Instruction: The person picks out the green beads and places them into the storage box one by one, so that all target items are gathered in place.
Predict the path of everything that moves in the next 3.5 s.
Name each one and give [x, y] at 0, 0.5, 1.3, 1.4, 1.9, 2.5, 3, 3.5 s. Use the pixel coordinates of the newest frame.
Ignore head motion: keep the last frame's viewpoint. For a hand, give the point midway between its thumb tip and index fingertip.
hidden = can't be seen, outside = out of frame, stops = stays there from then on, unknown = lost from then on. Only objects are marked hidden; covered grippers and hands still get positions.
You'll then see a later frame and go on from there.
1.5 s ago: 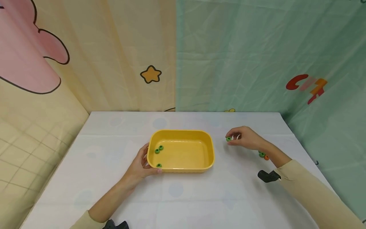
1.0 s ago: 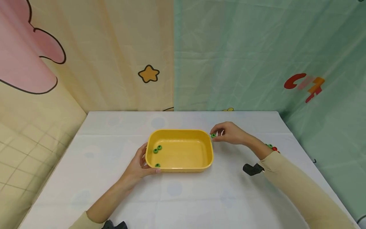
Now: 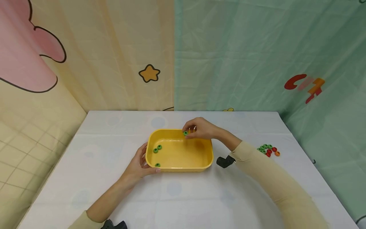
green bead: [186, 134] [173, 134] [164, 149] stops
right hand: [183, 136] [170, 137] [166, 136] [168, 136] [179, 134] [197, 131] [215, 128] [237, 126]

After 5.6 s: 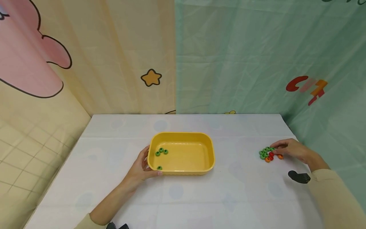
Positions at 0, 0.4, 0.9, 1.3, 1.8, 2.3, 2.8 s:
green bead: [273, 148] [272, 144] [265, 139] [255, 136] [241, 134] [227, 134] [212, 133]
right hand: [272, 150] [271, 146] [264, 141] [254, 138] [240, 136] [227, 136] [211, 135]

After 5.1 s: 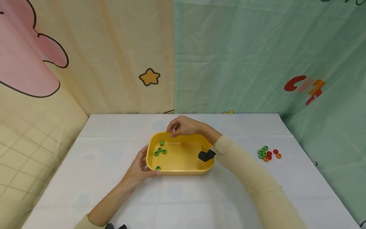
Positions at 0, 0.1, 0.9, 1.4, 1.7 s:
right hand: [167, 135] [169, 136] [187, 133] [201, 131] [210, 130]

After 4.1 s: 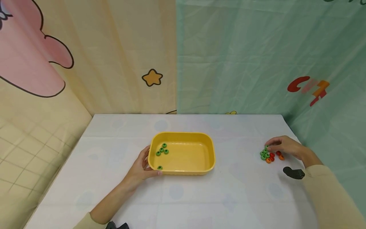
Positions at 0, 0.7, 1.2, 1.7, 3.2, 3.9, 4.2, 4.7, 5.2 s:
green bead: [267, 148] [261, 136] [251, 135] [238, 134] [201, 133] [185, 136] [177, 137] [171, 141] [171, 149]
right hand: [266, 148] [259, 138] [249, 136] [236, 135] [200, 135] [183, 138] [175, 139] [169, 139] [174, 138]

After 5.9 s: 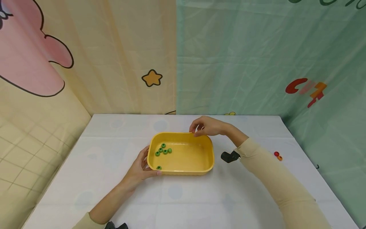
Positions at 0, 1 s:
right hand: [191, 135] [230, 132]

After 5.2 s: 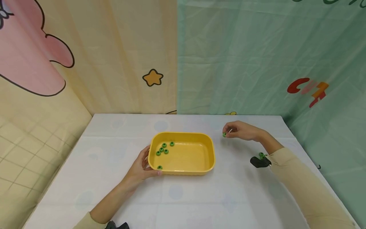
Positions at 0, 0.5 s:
green bead: [225, 134] [213, 133]
right hand: [224, 136] [212, 135]

